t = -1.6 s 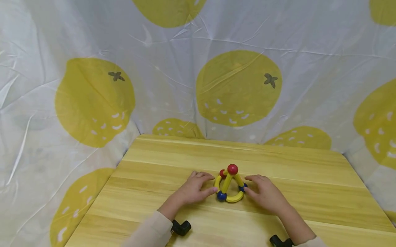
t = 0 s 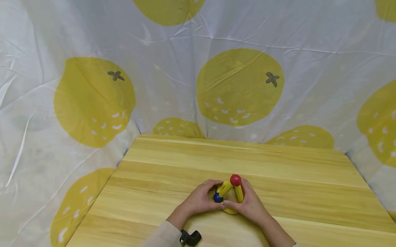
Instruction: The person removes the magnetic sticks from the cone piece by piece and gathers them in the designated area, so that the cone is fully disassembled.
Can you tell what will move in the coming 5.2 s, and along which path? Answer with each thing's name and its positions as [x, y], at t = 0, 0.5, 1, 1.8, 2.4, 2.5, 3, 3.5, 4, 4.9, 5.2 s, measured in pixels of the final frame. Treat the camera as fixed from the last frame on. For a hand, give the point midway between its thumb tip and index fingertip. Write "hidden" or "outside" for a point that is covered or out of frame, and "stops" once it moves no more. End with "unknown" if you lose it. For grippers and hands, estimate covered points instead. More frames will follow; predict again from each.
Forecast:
red magnetic ball: [235, 180] [235, 181] [235, 180] [235, 181] [235, 181] [235, 181] [231, 176] [214, 166] [209, 169] [208, 175] [208, 175]
left hand: [221, 194] [218, 188] [227, 181] [234, 183] [234, 184] [234, 184] [229, 178] [213, 169] [208, 170] [207, 174] [207, 174]

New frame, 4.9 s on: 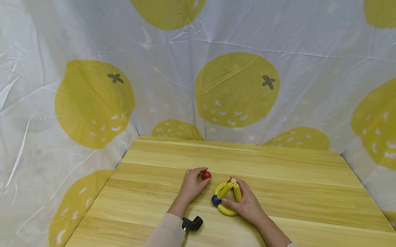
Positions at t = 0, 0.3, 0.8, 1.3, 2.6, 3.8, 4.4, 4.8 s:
straight yellow magnetic stick: [238, 192] [238, 192] [245, 189] [247, 188] [247, 188] [248, 185] [248, 186] [243, 188]
straight yellow magnetic stick: [233, 180] [234, 180] [242, 177] [243, 176] [243, 177] [243, 175] [237, 181] [231, 189]
straight yellow magnetic stick: [225, 191] [225, 191] [233, 186] [234, 185] [217, 186] [215, 196] [225, 227] [241, 233]
blue magnetic ball: [216, 200] [216, 200] [224, 196] [225, 195] [225, 195] [227, 194] [234, 208] [240, 217]
ring of curved magnetic sticks and balls: [229, 199] [229, 199] [236, 196] [238, 195] [238, 194] [239, 192] [238, 197] [235, 203]
left hand: [205, 175] [206, 175] [205, 175] [216, 175] [217, 190] [209, 196] [216, 188] [229, 193]
right hand: [222, 189] [223, 189] [231, 185] [234, 185] [234, 184] [240, 183] [239, 183] [233, 187]

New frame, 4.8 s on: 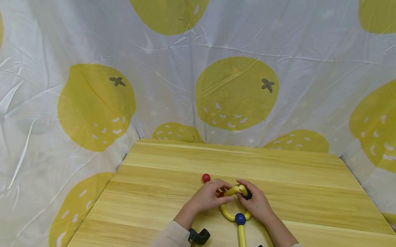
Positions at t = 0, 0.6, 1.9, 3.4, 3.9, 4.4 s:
straight yellow magnetic stick: [243, 190] [242, 190] [239, 191] [232, 195] [228, 196] [213, 188]
straight yellow magnetic stick: [231, 191] [222, 190] [208, 195] hidden hidden [207, 199]
left hand: [229, 195] [220, 195] [200, 191] [223, 200] [217, 197] [201, 189]

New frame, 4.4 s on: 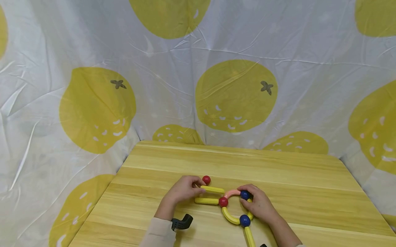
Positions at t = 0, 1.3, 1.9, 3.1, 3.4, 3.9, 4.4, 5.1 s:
straight yellow magnetic stick: [207, 201] [212, 200] [216, 199] [225, 201] [231, 204] [230, 206] [212, 197] [206, 195]
straight yellow magnetic stick: [249, 237] [253, 237] [258, 237] [269, 238] [272, 237] [274, 236] [273, 235] [276, 232]
blue magnetic ball: [245, 220] [249, 222] [254, 220] [262, 224] [265, 223] [267, 222] [268, 221] [271, 220]
ring of curved magnetic sticks and balls: [238, 207] [242, 207] [247, 207] [252, 211] [255, 210] [258, 209] [258, 208] [262, 207]
left hand: [201, 190] [196, 189] [199, 189] [214, 202] [222, 207] [221, 206] [205, 198] [198, 194]
right hand: [235, 196] [239, 196] [245, 196] [234, 202] [237, 200] [241, 198] [242, 197] [247, 196]

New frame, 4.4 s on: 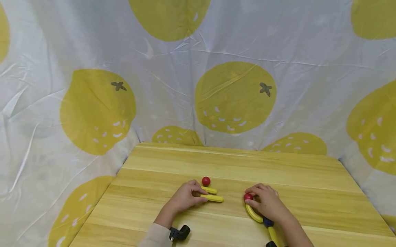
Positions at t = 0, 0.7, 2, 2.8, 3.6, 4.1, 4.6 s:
straight yellow magnetic stick: [273, 235] [276, 233] [263, 232] [232, 210] [231, 202] [221, 198] [208, 199]
blue magnetic ball: [268, 222] [271, 220] [259, 209] [246, 201] [247, 201] [251, 199] [250, 199]
ring of curved magnetic sticks and balls: [258, 209] [261, 207] [262, 199] [259, 212] [260, 212] [263, 210] [263, 209]
left hand: [204, 199] [197, 195] [195, 184] [223, 214] [221, 202] [211, 197] [197, 199]
right hand: [241, 198] [246, 197] [252, 212] [239, 199] [239, 202] [243, 200] [243, 200]

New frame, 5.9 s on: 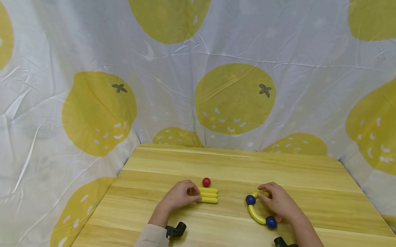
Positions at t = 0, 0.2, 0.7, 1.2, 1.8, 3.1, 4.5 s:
blue magnetic ball: [251, 200] [250, 200] [238, 206] [233, 212] [233, 212] [233, 212] [195, 179]
ring of curved magnetic sticks and balls: [264, 209] [263, 209] [252, 217] [248, 222] stops
left hand: [196, 198] [202, 196] [226, 208] [233, 214] [233, 214] [231, 215] [192, 179]
right hand: [253, 194] [254, 197] [243, 204] [236, 208] [235, 209] [236, 209] [237, 206]

